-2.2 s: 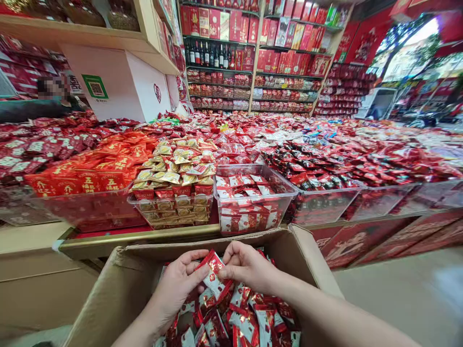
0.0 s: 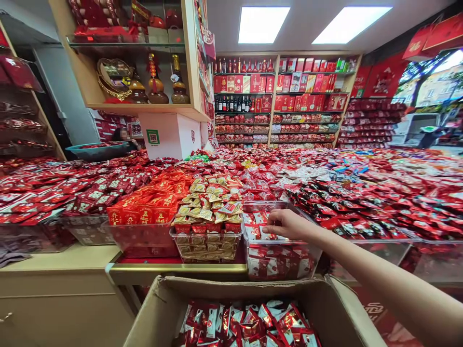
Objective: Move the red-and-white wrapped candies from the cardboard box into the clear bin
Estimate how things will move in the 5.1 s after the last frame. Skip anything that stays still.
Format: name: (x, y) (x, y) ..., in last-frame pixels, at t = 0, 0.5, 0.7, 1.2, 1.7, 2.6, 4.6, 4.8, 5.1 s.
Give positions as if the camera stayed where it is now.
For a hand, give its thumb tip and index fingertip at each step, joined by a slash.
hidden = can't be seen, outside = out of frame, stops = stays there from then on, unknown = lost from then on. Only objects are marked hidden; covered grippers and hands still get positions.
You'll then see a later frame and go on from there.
red-and-white wrapped candy: hidden hidden (241, 306) (242, 298) (239, 313) (242, 322) hidden hidden hidden
right hand: (263, 229)/(272, 231) (265, 264)/(266, 265) (259, 320)/(250, 297) (257, 302)/(261, 305) (252, 320)/(255, 318) (253, 334)/(252, 317) outside unknown

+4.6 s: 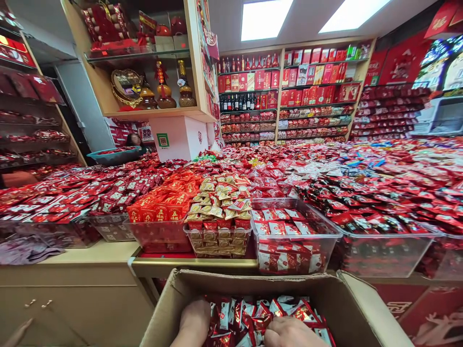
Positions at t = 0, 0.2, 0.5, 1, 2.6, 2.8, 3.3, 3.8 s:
red-and-white wrapped candy: hidden hidden hidden hidden (246, 310) (242, 289) (244, 289) (246, 292)
left hand: (214, 312)/(210, 315) (221, 329)/(218, 329) (251, 313)/(257, 307) (250, 294)/(256, 313) (246, 307)/(249, 310) (247, 294)/(243, 281) (245, 287)/(243, 290) (248, 289)/(254, 302)

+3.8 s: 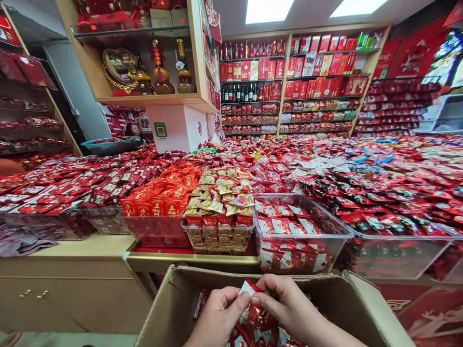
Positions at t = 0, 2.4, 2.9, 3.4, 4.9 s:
right hand: (253, 294)/(260, 300) (261, 216)/(257, 211) (285, 233)/(279, 234) outside (272, 302)/(268, 301)

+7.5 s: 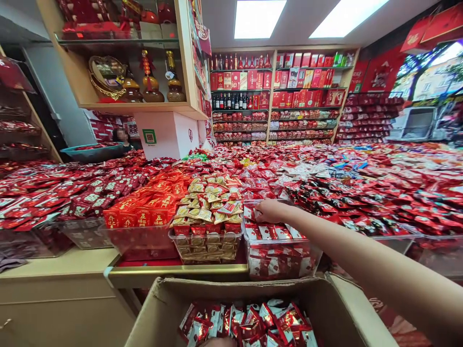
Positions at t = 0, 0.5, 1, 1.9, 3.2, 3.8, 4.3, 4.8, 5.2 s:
red-and-white wrapped candy: hidden hidden hidden hidden hidden (223, 336) (247, 303) (250, 312) (276, 220)
right hand: (258, 219)/(259, 215) (253, 233)/(248, 227) outside (249, 305)/(252, 318) (285, 210)/(285, 215) (269, 310)/(271, 308) (253, 316)/(252, 321) (250, 315)/(255, 313) (287, 228)/(281, 225)

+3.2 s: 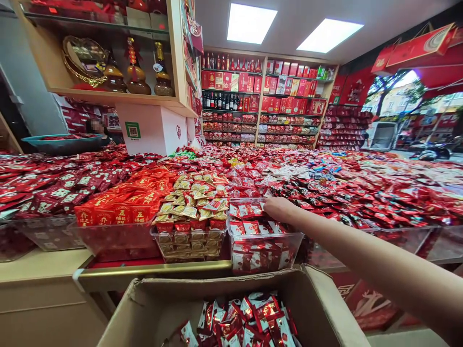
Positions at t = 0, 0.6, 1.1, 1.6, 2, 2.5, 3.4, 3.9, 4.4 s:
red-and-white wrapped candy: hidden (203, 334) (228, 298) (230, 307) (258, 216) (251, 228) (240, 229) hidden hidden
right hand: (268, 209)/(268, 213) (248, 302)/(250, 301) (233, 309)/(232, 315) (230, 309)/(236, 308) (267, 224)/(263, 221) (260, 234)/(259, 235) (248, 245)/(250, 243) (263, 286)/(257, 286) outside

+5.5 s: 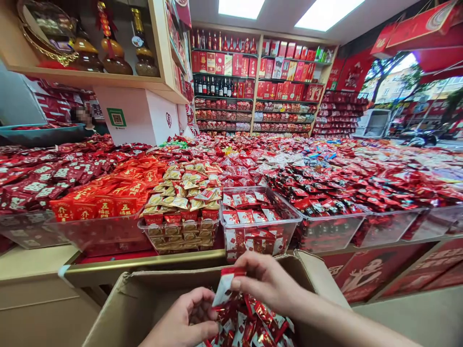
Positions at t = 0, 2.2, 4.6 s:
red-and-white wrapped candy: hidden (218, 334) (219, 288)
left hand: (220, 325)/(221, 304) (223, 336)/(229, 323) (224, 301)/(220, 282)
right hand: (233, 279)/(233, 274) (245, 272)/(240, 275) (229, 291)/(234, 290)

